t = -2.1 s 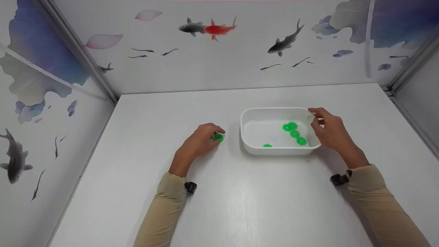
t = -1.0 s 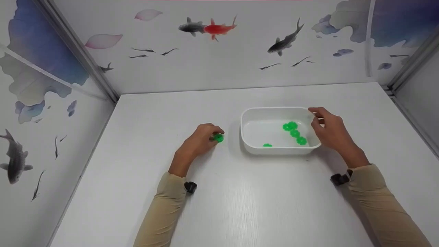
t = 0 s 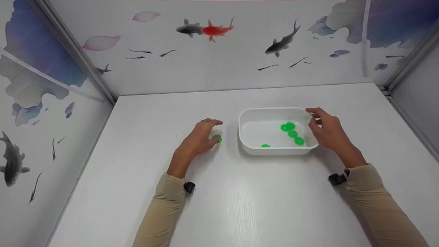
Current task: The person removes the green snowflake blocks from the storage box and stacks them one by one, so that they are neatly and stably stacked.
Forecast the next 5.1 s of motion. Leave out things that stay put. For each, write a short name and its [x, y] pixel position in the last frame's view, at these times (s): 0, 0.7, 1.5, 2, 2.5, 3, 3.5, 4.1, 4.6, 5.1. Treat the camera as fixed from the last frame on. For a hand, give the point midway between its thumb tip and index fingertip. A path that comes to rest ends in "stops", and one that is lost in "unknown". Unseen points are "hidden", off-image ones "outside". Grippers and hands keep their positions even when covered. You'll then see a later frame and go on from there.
green snowflake block: [299, 141] [299, 141] [299, 141] [299, 141] [299, 141] [299, 141] [300, 141] [298, 141] [292, 135] [287, 132]
left hand: [225, 131] [251, 125] [275, 132] [288, 135] [296, 140] [301, 142] [302, 144] [301, 143] [297, 137] [293, 135]

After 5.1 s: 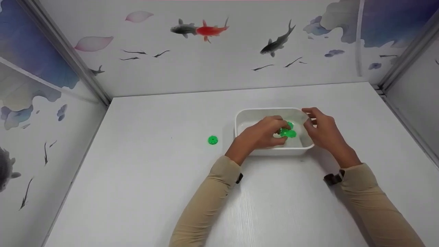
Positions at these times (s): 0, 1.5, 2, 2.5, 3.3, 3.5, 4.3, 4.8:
green snowflake block: [283, 132] [237, 126] [223, 126] [216, 127] [211, 135] stops
left hand: [289, 136] [243, 129] [230, 129] [224, 129] [218, 137] stops

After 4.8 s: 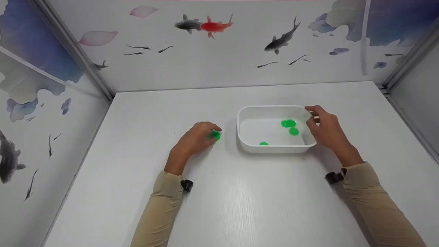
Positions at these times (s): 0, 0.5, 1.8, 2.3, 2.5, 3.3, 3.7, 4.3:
left hand: [222, 136] [222, 137] [220, 137] [221, 136] [224, 130] [238, 124] [239, 121] [255, 121]

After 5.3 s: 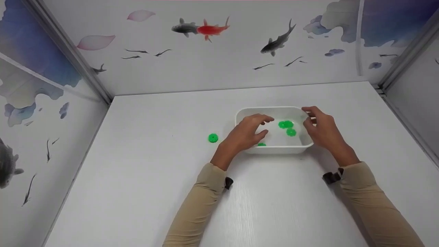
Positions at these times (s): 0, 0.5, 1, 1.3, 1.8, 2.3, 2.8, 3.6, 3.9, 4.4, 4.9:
green snowflake block: [291, 132] [291, 132] [291, 132] [291, 132] [290, 132] [289, 133] [288, 133] [288, 133] [286, 130] [279, 128] [267, 128]
left hand: [273, 127] [283, 128] [292, 131] [295, 132] [297, 134] [294, 135] [293, 135] [292, 135] [290, 133] [284, 130] [272, 130]

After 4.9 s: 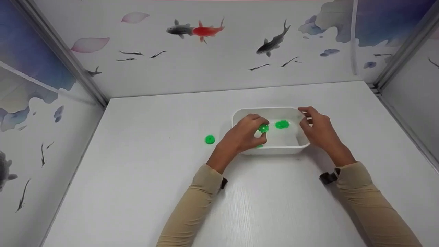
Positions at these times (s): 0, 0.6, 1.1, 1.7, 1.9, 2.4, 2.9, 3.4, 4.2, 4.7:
green snowflake block: [263, 128] [242, 129] [222, 131] [209, 137] stops
left hand: [269, 130] [247, 131] [228, 133] [217, 139] [216, 140] [216, 140] [217, 139] [217, 140] [218, 139] [230, 127]

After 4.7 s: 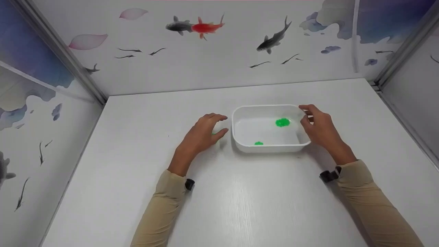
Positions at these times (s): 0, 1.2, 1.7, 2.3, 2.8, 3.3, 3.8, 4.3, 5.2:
left hand: [230, 125] [273, 125] [280, 125] [284, 127] [287, 127] [283, 131] stops

